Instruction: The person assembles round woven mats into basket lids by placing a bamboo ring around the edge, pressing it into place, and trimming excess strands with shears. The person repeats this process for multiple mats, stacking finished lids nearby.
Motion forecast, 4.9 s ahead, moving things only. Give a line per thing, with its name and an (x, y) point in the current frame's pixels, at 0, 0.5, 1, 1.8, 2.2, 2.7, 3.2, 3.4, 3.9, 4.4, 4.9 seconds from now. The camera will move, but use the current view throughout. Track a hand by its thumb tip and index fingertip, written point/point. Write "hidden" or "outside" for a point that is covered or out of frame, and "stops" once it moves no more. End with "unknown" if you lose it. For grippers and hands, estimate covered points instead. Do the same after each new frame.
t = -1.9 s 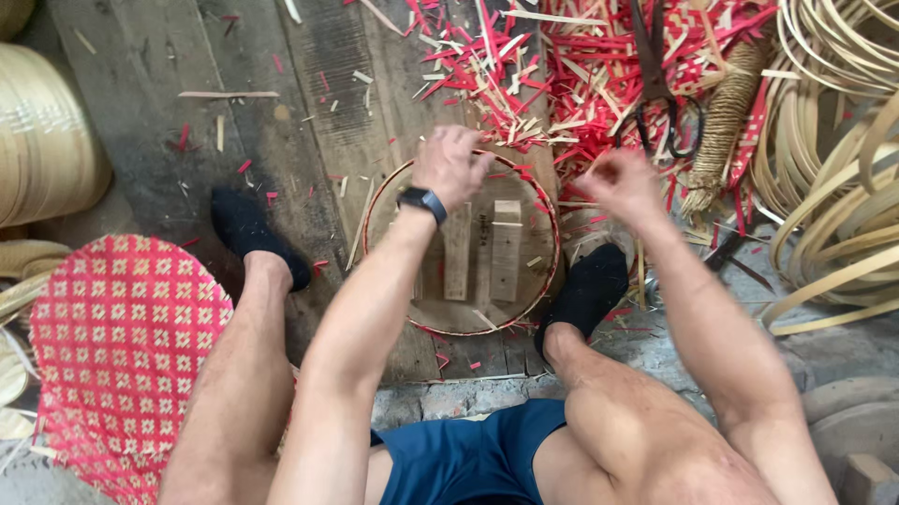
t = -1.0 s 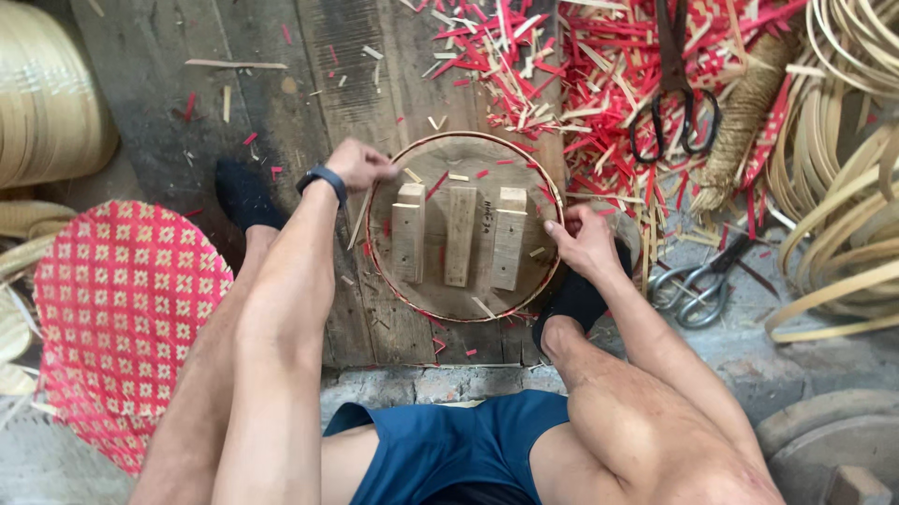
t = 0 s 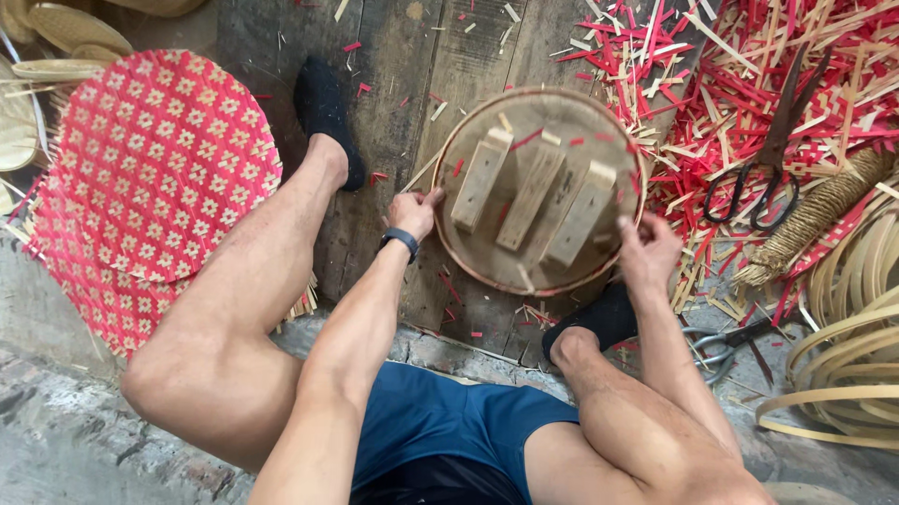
round wooden mold with block handles: (538, 192) (549, 163) (546, 174) (617, 191) (647, 254) (654, 255) (601, 157) (620, 178) (571, 157) hidden hidden
red woven lid with bamboo rim: (538, 192) (550, 164) (548, 175) (563, 124) (480, 108) outside hidden hidden hidden hidden hidden
round red patterned woven mat: (171, 166) (171, 166) (171, 166) (171, 166) (171, 166) (171, 166) (171, 166) (165, 192) (119, 141) (557, 172) (558, 151)
left hand: (440, 189)/(428, 205) (494, 251)/(490, 255) (457, 207)/(458, 213) (484, 139)/(474, 100) (381, 156)/(405, 152) (541, 24)/(536, 25) (264, 204)/(236, 174) (258, 237)/(236, 224) (123, 175)/(132, 161) (417, 269)/(466, 252) (438, 156)/(433, 150)
right hand: (623, 219)/(633, 213) (607, 241)/(614, 238) (606, 217)/(627, 196) (643, 228)/(640, 196) (700, 307)/(684, 271) (725, 308)/(693, 276) (686, 217)/(657, 190) (687, 242)/(680, 210) (594, 271)/(586, 285) (692, 209)/(679, 196) (652, 217)/(659, 203)

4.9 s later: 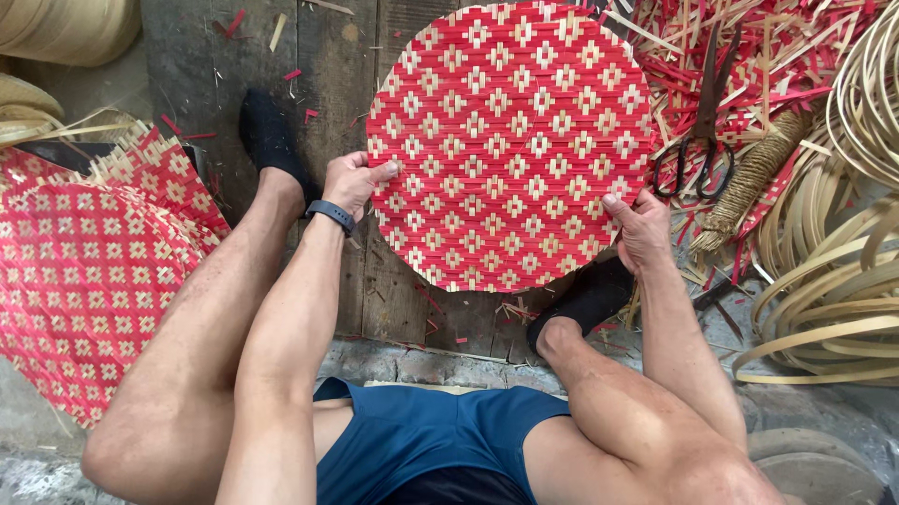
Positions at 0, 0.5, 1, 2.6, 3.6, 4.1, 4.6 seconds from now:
thin bamboo ring: hidden hidden hidden (665, 213) (635, 270) (636, 282) (607, 211)
left hand: (395, 166)/(389, 161) (447, 200)/(437, 128) (473, 277)/(504, 190) (443, 120)/(456, 172) (504, 161)/(509, 205) (477, 163)/(468, 211) (416, 146)/(433, 197)
right hand: (606, 198)/(611, 184) (603, 195)/(608, 182) (777, 250)/(814, 260) (721, 147)/(874, 2) (546, 187)/(638, 176) (566, 168)/(672, 170) (722, 127)/(752, 98)

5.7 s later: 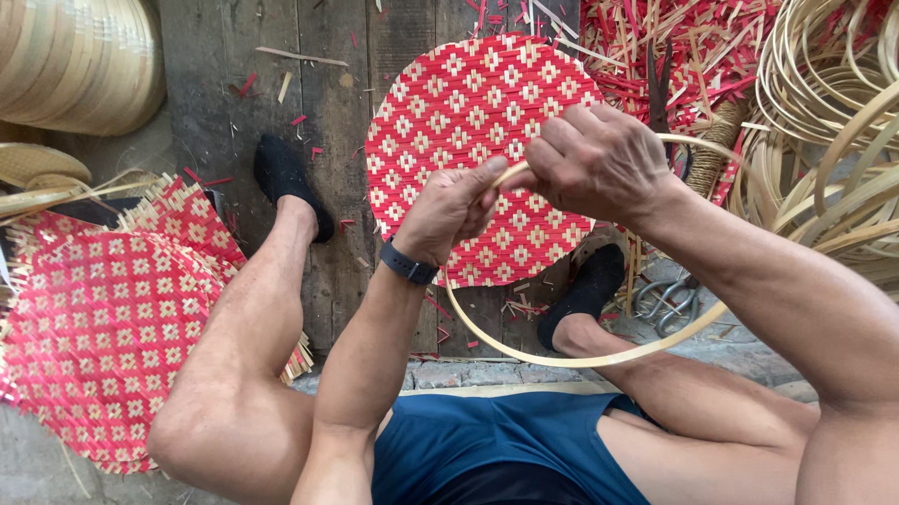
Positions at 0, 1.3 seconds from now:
left hand: (490, 162)/(481, 203) (482, 141)/(505, 213)
right hand: (507, 179)/(572, 166) (500, 198)/(566, 185)

